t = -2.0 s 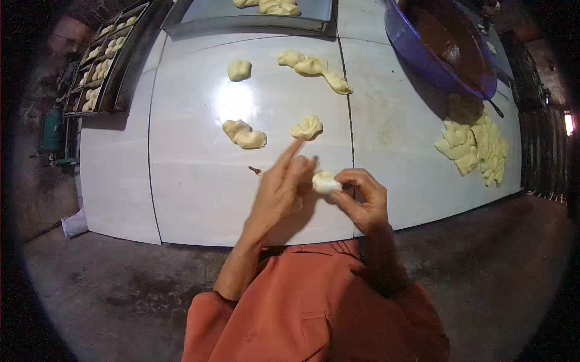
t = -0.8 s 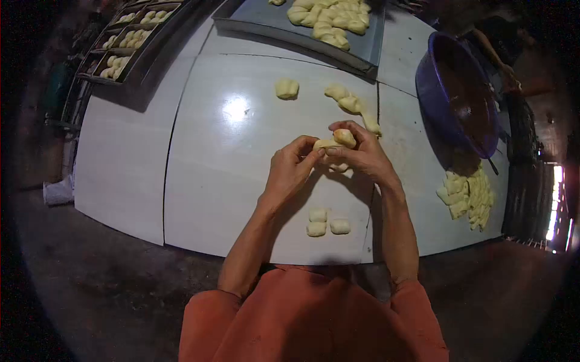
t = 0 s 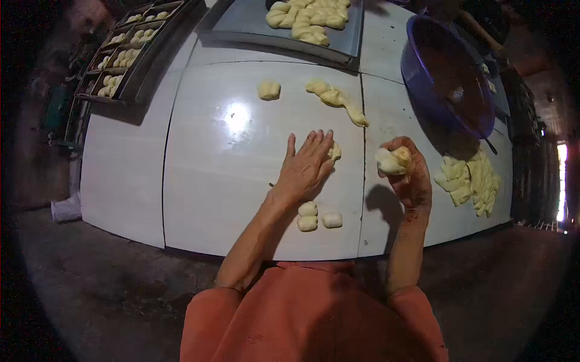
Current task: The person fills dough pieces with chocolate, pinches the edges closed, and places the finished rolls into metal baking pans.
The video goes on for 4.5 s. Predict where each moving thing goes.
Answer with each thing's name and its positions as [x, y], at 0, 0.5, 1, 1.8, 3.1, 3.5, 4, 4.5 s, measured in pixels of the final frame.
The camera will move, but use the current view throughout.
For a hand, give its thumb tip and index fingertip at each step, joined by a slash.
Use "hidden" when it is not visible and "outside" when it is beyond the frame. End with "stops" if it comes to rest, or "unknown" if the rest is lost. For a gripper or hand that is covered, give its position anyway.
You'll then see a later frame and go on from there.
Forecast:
oblong dough piece: [392, 161] [380, 160] [439, 131] [454, 93] [349, 162] [352, 177] [341, 201] [322, 211]
left hand: [335, 161]/[328, 131] [374, 163]/[368, 145] [438, 162]/[426, 123] [407, 157]/[401, 144] [352, 150]/[349, 144] [354, 171]/[358, 160] [338, 191]/[332, 174] [308, 228]/[312, 208]
right hand: [407, 164]/[392, 142] [383, 155]/[385, 144] [462, 120]/[454, 113] [457, 79]/[454, 82] [351, 171]/[352, 153] [356, 166]/[364, 162] [346, 205]/[349, 191] [327, 224]/[322, 202]

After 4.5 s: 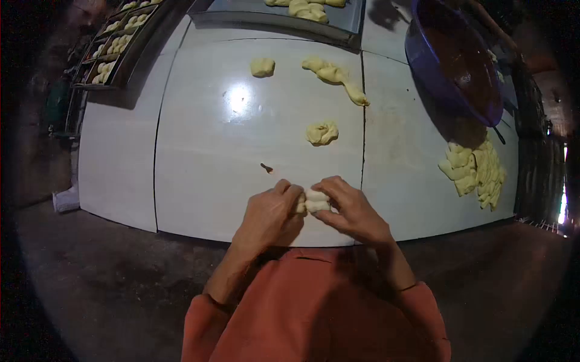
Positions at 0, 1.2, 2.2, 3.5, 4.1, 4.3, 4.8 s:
small filled dough roll: [317, 206] [304, 211] stops
pair of filled dough rolls: [299, 204] [271, 203] stops
crumpled dough lump: [322, 133] [314, 153] [297, 156] [344, 148] [439, 118] [471, 80] [443, 80]
left hand: [300, 212]/[304, 191] [315, 162]/[298, 112] [285, 143]/[288, 145] [336, 135]/[339, 140] [439, 155]/[416, 107] [415, 136]/[404, 112] [402, 145]/[395, 133]
right hand: [320, 209]/[316, 184] [318, 143]/[313, 135] [303, 154]/[301, 149] [352, 144]/[346, 133] [460, 109]/[454, 100] [478, 70]/[472, 69] [442, 77]/[442, 79]

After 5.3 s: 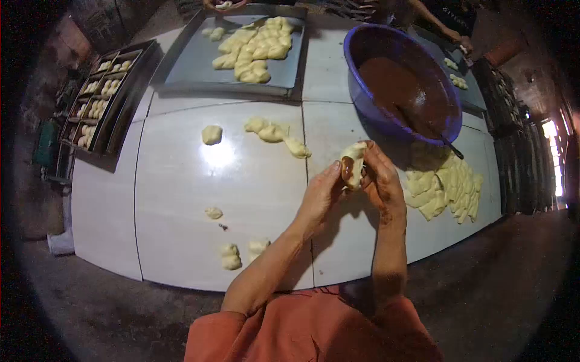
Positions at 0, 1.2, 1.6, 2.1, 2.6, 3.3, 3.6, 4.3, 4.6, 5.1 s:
crumpled dough lump: [353, 166] [289, 220] [283, 226] [289, 251] stops
torn dough piece: hidden hidden hidden hidden hidden [208, 212] [220, 203] [281, 196] [313, 187] [356, 171]
left hand: [336, 162]/[347, 166] [284, 212]/[293, 203] [286, 222]/[289, 215] [283, 258]/[285, 240] [269, 249]/[263, 223] [182, 213]/[178, 197] [209, 218]/[203, 202] [265, 198]/[262, 173] [297, 181]/[283, 147] [375, 178]/[345, 140]
right hand: [367, 148]/[360, 144] [285, 218]/[297, 206] [282, 225]/[292, 215] [292, 241]/[293, 233] [294, 145]/[294, 139] [207, 207]/[209, 197] [218, 196]/[214, 188] [277, 199]/[284, 189] [309, 191]/[314, 181] [375, 158]/[365, 148]

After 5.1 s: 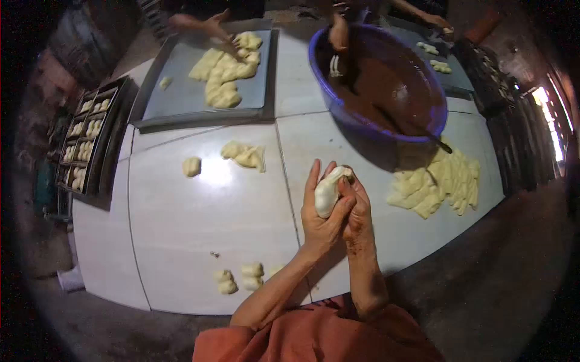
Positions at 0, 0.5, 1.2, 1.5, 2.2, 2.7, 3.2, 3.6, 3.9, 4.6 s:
torn dough piece: [330, 190] [367, 107] [366, 117] [300, 187] [256, 216] [248, 229] [262, 241] [265, 246] [265, 260] [261, 274]
left hand: [349, 196]/[314, 160] [313, 196]/[307, 178] [329, 178]/[329, 165] [286, 188]/[296, 184] [251, 201]/[256, 192] [247, 211]/[252, 203] [261, 231]/[269, 219] [263, 235]/[268, 230] [257, 247]/[262, 240] [251, 273]/[251, 264]
right hand: [349, 174]/[338, 163] [365, 106]/[367, 102] [370, 91]/[366, 91] [319, 166]/[307, 158] [261, 208]/[263, 208] [254, 239]/[254, 219] [265, 224]/[274, 218] [268, 229]/[275, 228] [273, 262]/[272, 249] [268, 284]/[263, 267]

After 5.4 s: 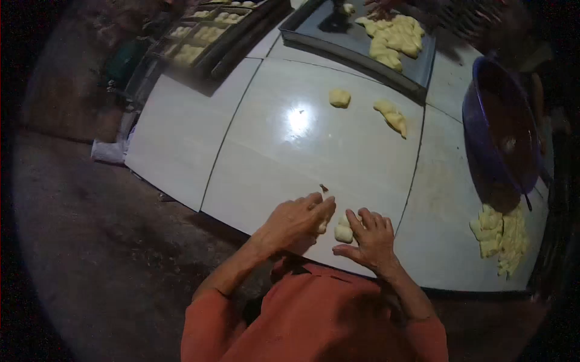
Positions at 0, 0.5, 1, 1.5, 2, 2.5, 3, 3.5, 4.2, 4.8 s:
small filled dough roll: [321, 226] [322, 220] [233, 174] [238, 133] [245, 138] [252, 185] stops
oblong dough piece: hidden hidden hidden [243, 122] [247, 130] [254, 175] stops
crumpled dough lump: [343, 234] [347, 226] [260, 165] [253, 141] [261, 146] [272, 195] stops
round dough ball: [340, 98] [340, 98] [340, 98] [340, 98] [340, 98] [340, 98] [342, 126] [343, 159] [404, 182] hidden
torn dough piece: [345, 223] [315, 191] [284, 159] [256, 130] [261, 137] [271, 186] [278, 187] stops
left hand: [320, 223]/[326, 205] [318, 219]/[318, 212] [228, 176]/[243, 165] [221, 168]/[229, 138] [240, 140]/[247, 123] [246, 179]/[249, 166] [268, 175]/[271, 133] [335, 155]/[335, 150] [399, 218]/[401, 165] [424, 216]/[423, 202]
right hand: [336, 245]/[350, 211] [342, 231]/[348, 211] [245, 162]/[260, 152] [238, 150]/[256, 112] [254, 142]/[261, 129] [265, 197]/[270, 176] [331, 98]/[333, 82] [340, 153]/[342, 144] [433, 166]/[428, 157] [486, 147]/[485, 148]

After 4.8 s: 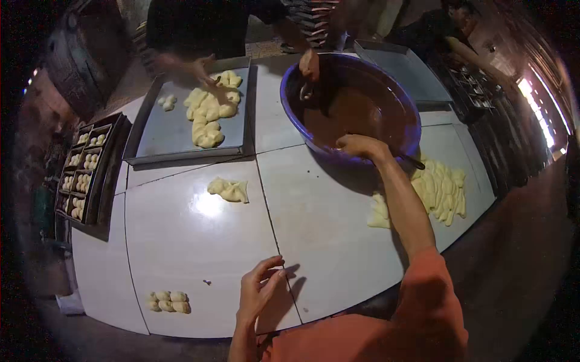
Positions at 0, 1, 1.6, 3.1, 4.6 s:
long twisted dough strip: [228, 190] [228, 190] [228, 190] [222, 186] [310, 225]
round dough ball: hidden [264, 244] [238, 263] [254, 283] [254, 283]
left hand: [283, 270]/[280, 255] [237, 247]/[242, 242] [220, 253]/[225, 249] [215, 218]/[205, 196] [223, 211]/[222, 200]
right hand: [336, 150]/[339, 148] [256, 255]/[258, 235] [229, 277]/[227, 267] [222, 190]/[227, 176] [314, 226]/[311, 212]

